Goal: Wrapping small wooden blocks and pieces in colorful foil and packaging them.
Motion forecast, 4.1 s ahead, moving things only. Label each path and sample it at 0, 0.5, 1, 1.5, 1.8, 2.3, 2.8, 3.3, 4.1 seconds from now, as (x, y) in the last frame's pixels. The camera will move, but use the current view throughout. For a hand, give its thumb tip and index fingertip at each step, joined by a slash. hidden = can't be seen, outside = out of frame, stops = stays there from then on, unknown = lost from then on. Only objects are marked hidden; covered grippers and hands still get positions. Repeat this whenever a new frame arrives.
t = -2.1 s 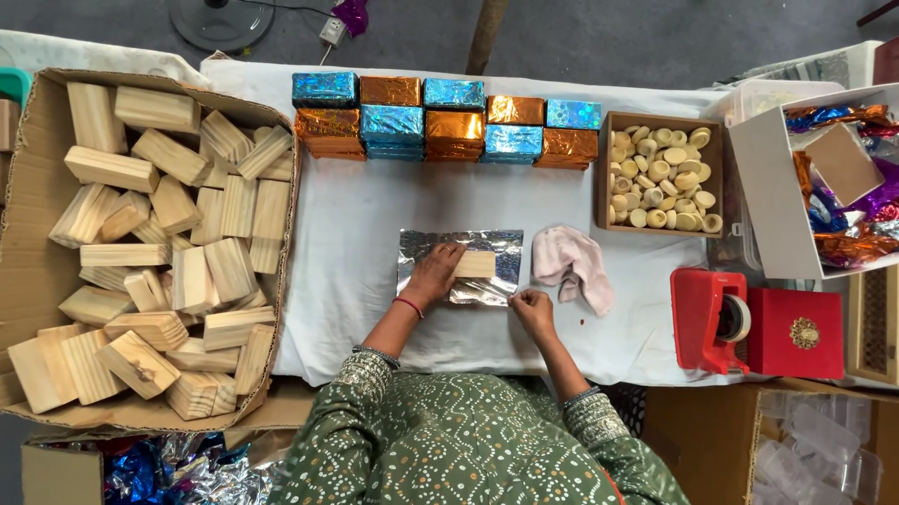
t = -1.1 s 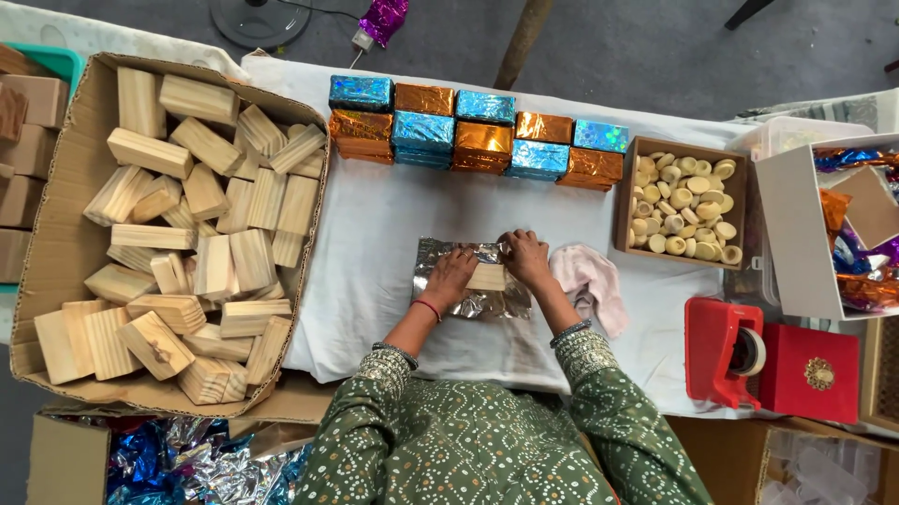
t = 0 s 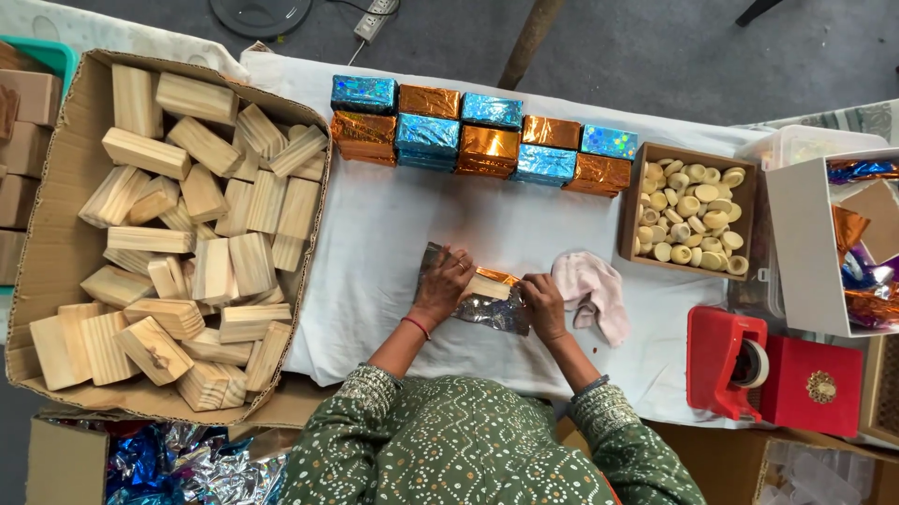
left hand: (470, 295)/(474, 265) (465, 285)/(473, 269) (447, 262)/(463, 234) (435, 271)/(440, 265) (464, 286)/(476, 264) (461, 285)/(475, 265) (468, 281)/(474, 266) stops
right hand: (523, 293)/(518, 282) (507, 286)/(505, 268) (485, 292)/(479, 273) (481, 294)/(478, 276) (480, 296)/(479, 276) (474, 316)/(480, 277) (490, 294)/(491, 284) (489, 287)/(496, 283) (480, 296)/(478, 274)

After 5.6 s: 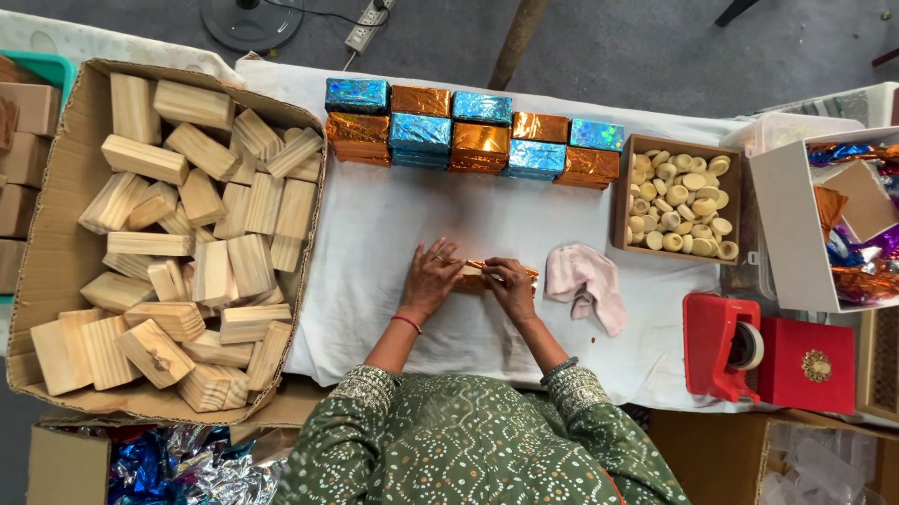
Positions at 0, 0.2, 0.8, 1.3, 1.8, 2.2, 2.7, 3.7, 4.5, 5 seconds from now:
piece of clear tape: hidden hidden hidden hidden hidden hidden hidden hidden (719, 399) (689, 403)
left hand: (462, 279)/(465, 261) (462, 278)/(464, 263) (470, 287)/(474, 265) (476, 280)/(479, 268) (480, 282)/(481, 269) (476, 274)/(473, 267) (452, 279)/(448, 269) (456, 287)/(455, 275) (458, 286)/(457, 275) (463, 283)/(458, 275)
right hand: (482, 276)/(484, 267) (482, 276)/(482, 267) (482, 274)/(483, 265) (486, 274)/(488, 265) (523, 284)/(526, 271) (566, 303)/(566, 292) (702, 384)/(705, 382) (722, 378)/(722, 379) (720, 399)/(716, 401) (684, 403)/(683, 405)

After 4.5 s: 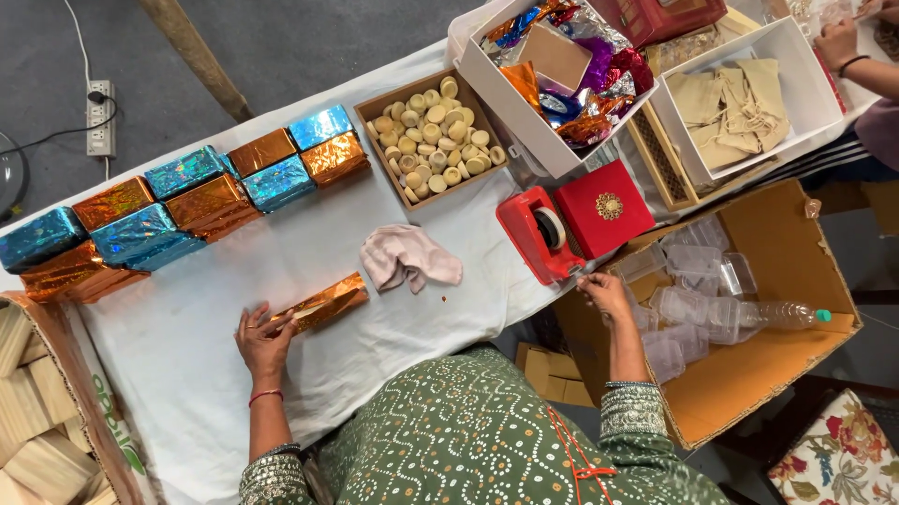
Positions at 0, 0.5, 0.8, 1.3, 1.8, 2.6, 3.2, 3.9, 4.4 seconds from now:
orange and silver foil sheet: (317, 309) (320, 309) (314, 313) (298, 327) (306, 325) (308, 327) (313, 325) (304, 323) (299, 327)
piece of clear tape: (579, 279) (560, 296) (365, 319) (305, 315) (298, 316) (301, 315) (304, 313) hidden hidden
right hand: (578, 279)/(578, 282) (555, 299)/(557, 300) (364, 322)/(367, 316) (308, 332)/(327, 319) (303, 323)/(313, 311) (306, 317)/(313, 310) (309, 314)/(308, 303) (318, 310)/(321, 280) (310, 310)/(306, 286)

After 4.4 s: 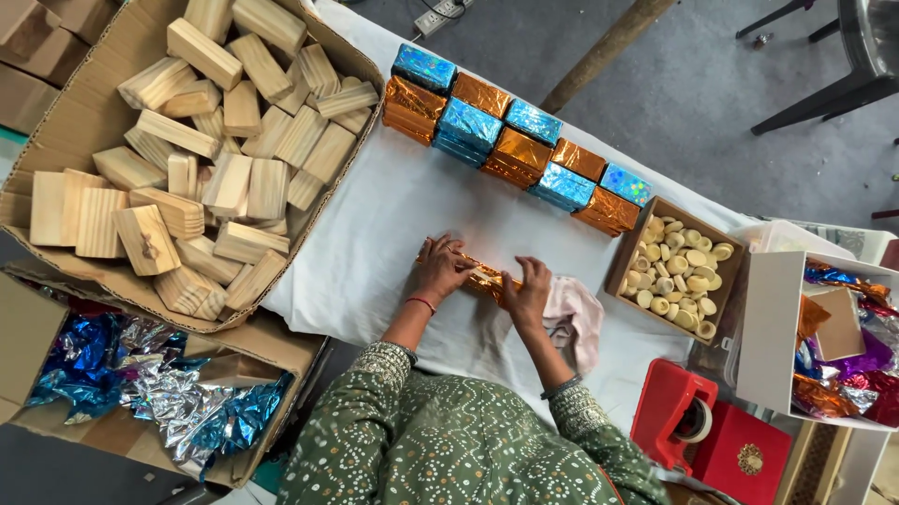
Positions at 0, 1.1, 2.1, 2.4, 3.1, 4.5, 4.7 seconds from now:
left hand: (473, 271)/(475, 266) (443, 255)/(453, 252) (499, 302)/(514, 273) (503, 297)/(513, 273) (505, 296)/(513, 275) (503, 288)/(507, 282) (503, 288)/(507, 281)
right hand: (502, 274)/(518, 258) (468, 277)/(467, 251) (521, 299)/(528, 291) (519, 295)/(526, 288) (510, 292)/(522, 273) (514, 294)/(530, 286) (514, 296)/(520, 295)

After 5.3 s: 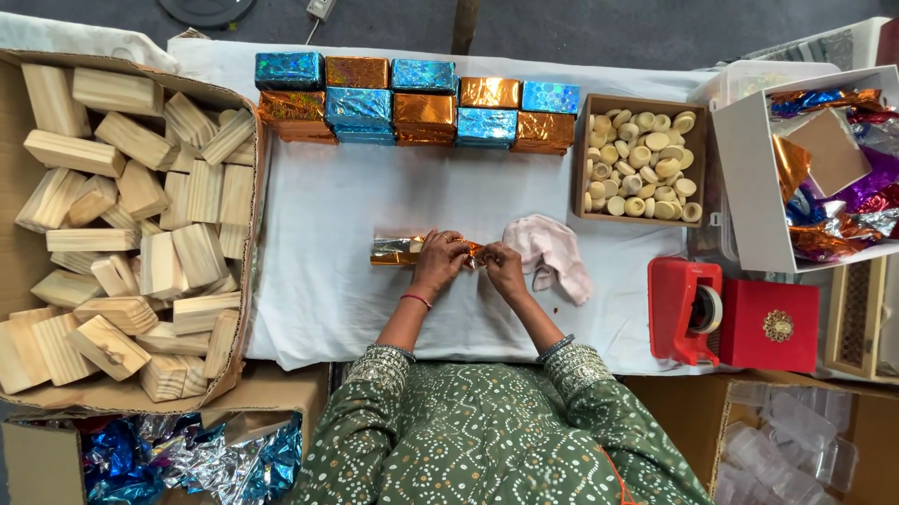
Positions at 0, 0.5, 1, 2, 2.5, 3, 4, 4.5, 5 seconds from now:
left hand: (465, 256)/(468, 247) (466, 256)/(468, 248) (465, 255)/(468, 247) (455, 264)/(456, 240) (457, 252)/(457, 247) (457, 240)/(452, 242) stops
right hand: (487, 252)/(481, 249) (471, 264)/(481, 247) (472, 256)/(476, 243) (475, 254)/(476, 241) (469, 254)/(468, 243) (462, 258)/(460, 240) (482, 269)/(487, 246) (471, 285)/(470, 259) (477, 279)/(468, 267)

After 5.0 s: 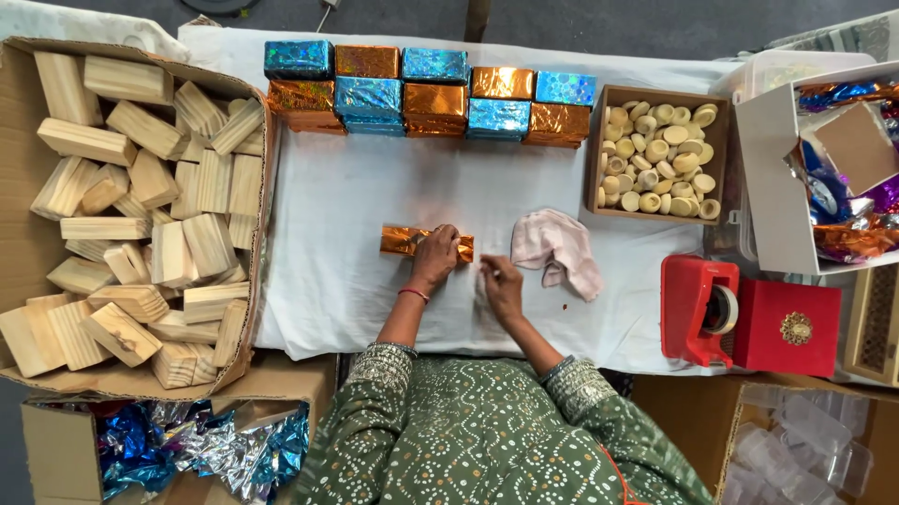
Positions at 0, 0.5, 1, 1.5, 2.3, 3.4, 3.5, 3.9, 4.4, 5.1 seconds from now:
left hand: (459, 239)/(454, 236) (459, 237)/(455, 234) (466, 266)/(463, 243) (455, 269)/(459, 243) (463, 273)/(461, 245) (454, 269)/(461, 239) (453, 270)/(460, 239) (453, 270)/(460, 238) (460, 267)/(467, 235) (462, 272)/(464, 243)
right hand: (483, 271)/(474, 258) (467, 250)/(474, 233) (466, 256)/(462, 245) (481, 250)/(481, 237) (465, 253)/(466, 241) (477, 253)/(480, 228) (462, 262)/(462, 234) (470, 249)/(469, 221) (480, 244)/(475, 222) (467, 240)/(470, 232)

